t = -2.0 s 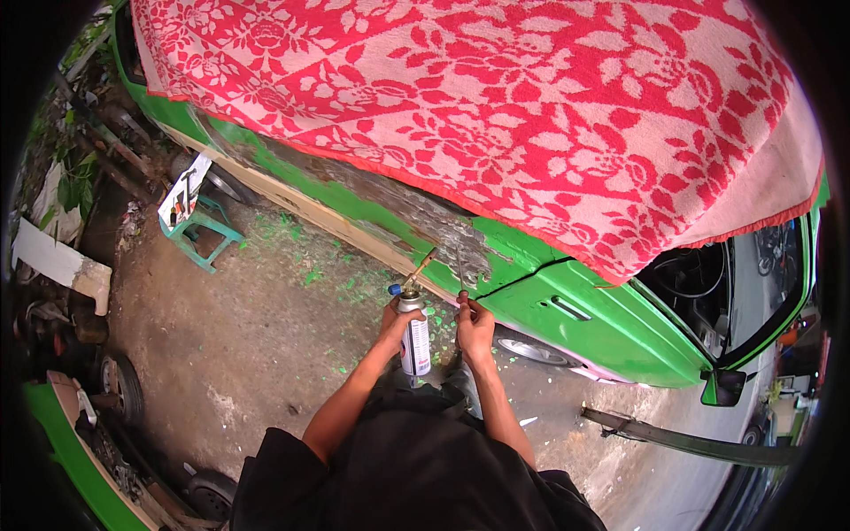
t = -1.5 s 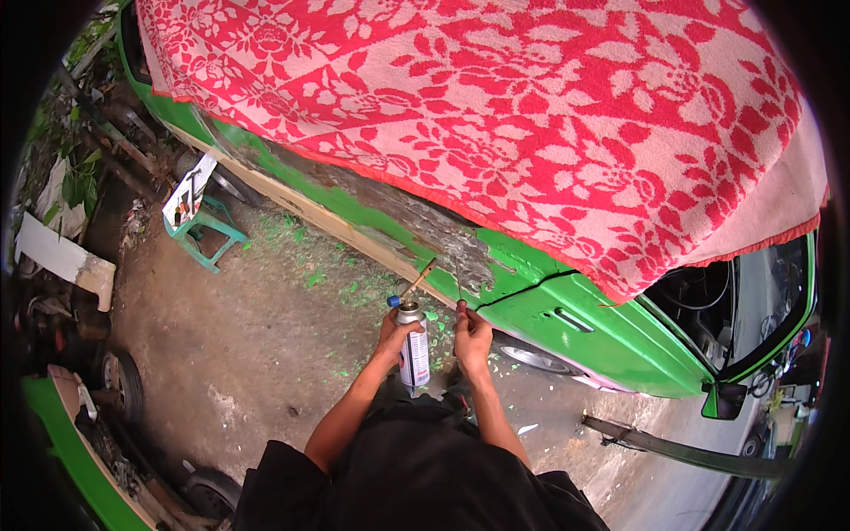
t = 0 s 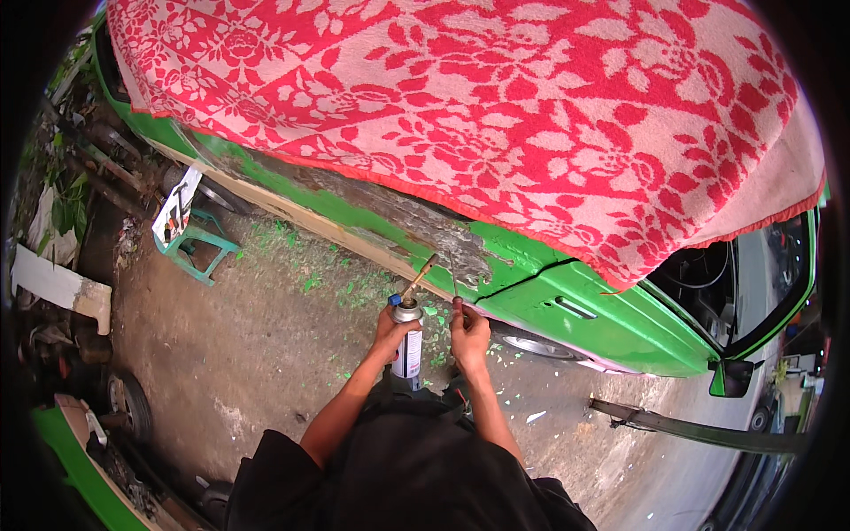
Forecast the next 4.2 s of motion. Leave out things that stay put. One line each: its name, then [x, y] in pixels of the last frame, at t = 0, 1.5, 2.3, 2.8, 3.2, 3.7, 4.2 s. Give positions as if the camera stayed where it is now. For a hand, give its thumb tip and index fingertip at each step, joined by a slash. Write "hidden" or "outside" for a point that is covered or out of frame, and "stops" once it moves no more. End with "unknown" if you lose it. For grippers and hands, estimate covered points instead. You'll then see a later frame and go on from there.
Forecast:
butane canister torch with brass nozzle: [408, 325] [401, 320] [397, 321] [393, 320] [391, 320] [399, 316] [400, 316]
left hand: [419, 324]/[412, 310] [414, 320]/[409, 311] [408, 322]/[403, 310] [406, 322]/[398, 306] [404, 322]/[396, 306] [409, 326]/[407, 311] [413, 324]/[407, 307]

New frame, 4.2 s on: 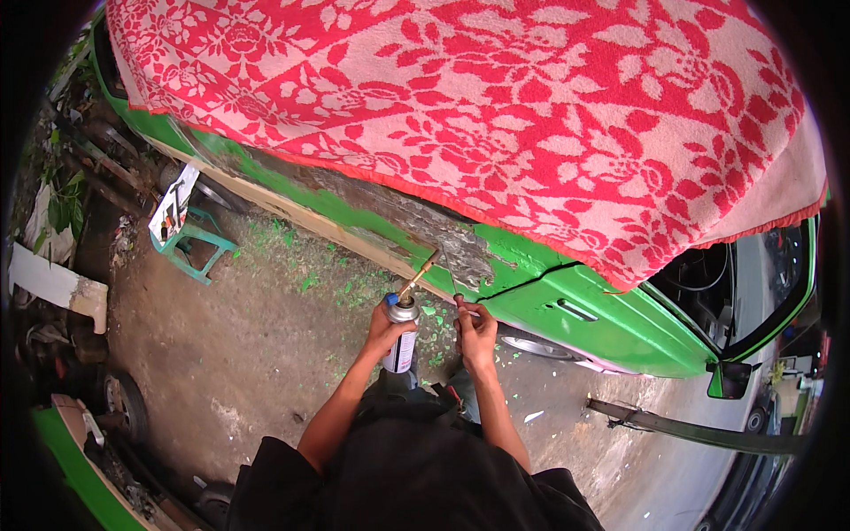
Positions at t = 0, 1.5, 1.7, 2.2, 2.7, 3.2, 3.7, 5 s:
butane canister torch with brass nozzle: [402, 321] [391, 322] [395, 323] [393, 325] [394, 323] [392, 323] [384, 324] [391, 319]
thin metal scraper with red handle: [457, 295] [468, 307] [472, 306] [458, 297] [454, 295] [455, 296] [448, 290] [447, 292]
left hand: [415, 329]/[409, 312] [405, 329]/[398, 312] [407, 331]/[401, 313] [406, 332]/[398, 315] [406, 330]/[398, 310] [405, 329]/[396, 310] [400, 331]/[389, 312] [404, 323]/[393, 305]

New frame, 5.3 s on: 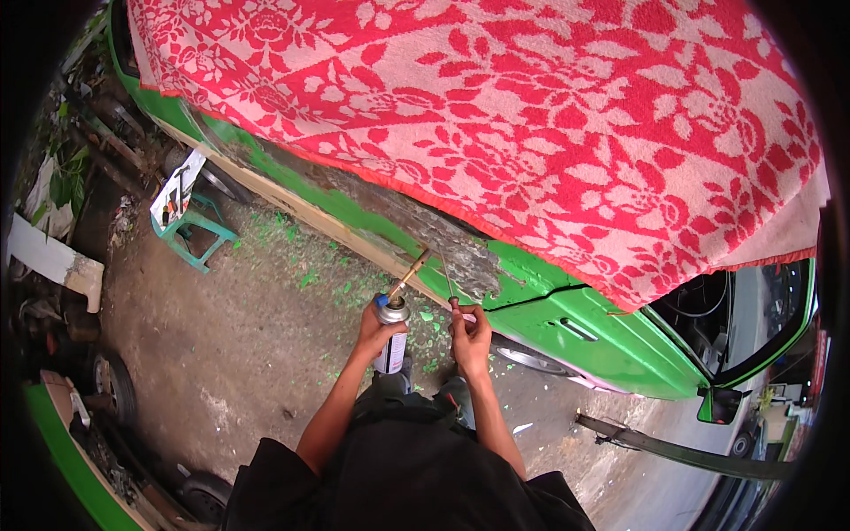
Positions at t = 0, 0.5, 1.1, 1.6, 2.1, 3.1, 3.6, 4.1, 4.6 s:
butane canister torch with brass nozzle: [392, 321] [391, 323] [402, 329] [412, 325] [414, 322] [417, 322] [413, 321] stops
thin metal scraper with red handle: [453, 299] [452, 299] [492, 318] [502, 309] [504, 303] stops
left hand: [404, 327]/[400, 310] [404, 329]/[395, 312] [414, 337]/[409, 308] [425, 335]/[416, 311] [429, 334]/[414, 309] [430, 333]/[417, 309] [424, 331]/[410, 308] stops
right hand: [455, 311]/[456, 313] [454, 312]/[456, 317] [494, 331]/[495, 335] [507, 332]/[514, 318] [515, 324]/[510, 307] [519, 320]/[515, 302] [519, 323]/[516, 301] [517, 326]/[515, 304] [518, 325]/[514, 308]

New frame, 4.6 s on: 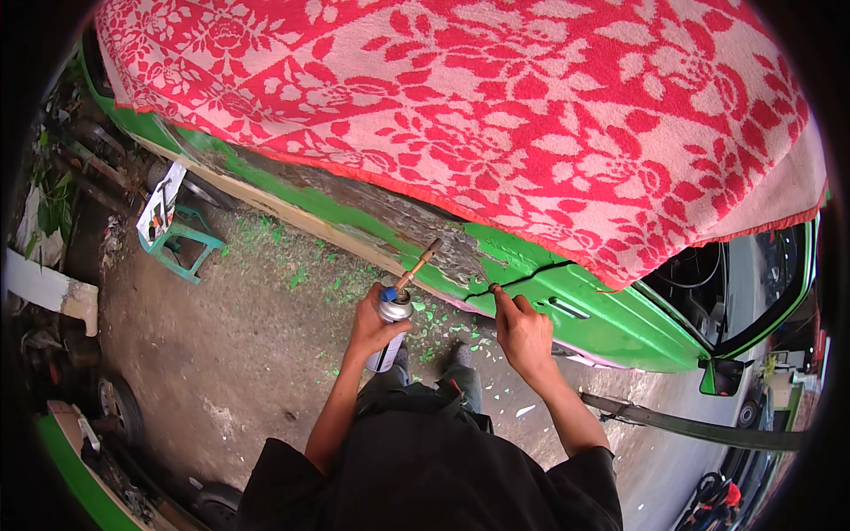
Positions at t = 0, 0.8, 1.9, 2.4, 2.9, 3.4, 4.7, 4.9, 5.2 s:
butane canister torch with brass nozzle: [394, 313] [401, 319] [403, 322] [399, 323] [400, 322] [396, 321] [385, 328] stops
thin metal scraper with red handle: [493, 285] [494, 301] [473, 302] [479, 307] [477, 304] [467, 299] [456, 294] stops
left hand: [407, 324]/[393, 301] [413, 328]/[400, 305] [418, 333]/[400, 308] [412, 332]/[398, 310] [416, 333]/[399, 310] [412, 332]/[394, 309] [402, 336]/[383, 315] stops
right hand: [504, 310]/[499, 292] [501, 321]/[505, 306] [476, 321]/[480, 312] [479, 326]/[485, 312] [477, 321]/[482, 313] [473, 321]/[477, 311] [457, 311]/[462, 302] stops

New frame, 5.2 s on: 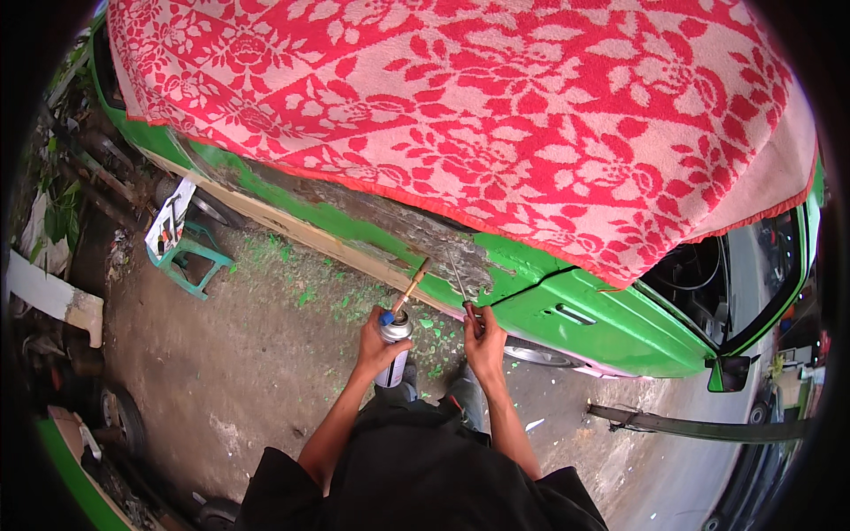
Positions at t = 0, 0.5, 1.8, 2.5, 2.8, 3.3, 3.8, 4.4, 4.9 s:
butane canister torch with brass nozzle: [394, 335] [396, 324] [386, 326] [404, 348] [413, 358] [437, 365] [450, 360] stops
thin metal scraper with red handle: [466, 303] [467, 302] [446, 288] [486, 341] [490, 343] [509, 344] [514, 334] [515, 327] [515, 322]
left hand: [408, 342]/[391, 323] [411, 328]/[396, 313] [402, 330]/[384, 314] [421, 355]/[402, 337] [430, 363]/[411, 346] [453, 373]/[436, 354] [465, 364]/[451, 343] stops
right hand: [466, 318]/[471, 310] [466, 317]/[471, 309] [452, 303]/[456, 295] [490, 351]/[487, 351] [494, 360]/[495, 354] [513, 361]/[513, 355] [518, 351]/[519, 346] [519, 339]/[522, 342] [518, 332]/[519, 335]

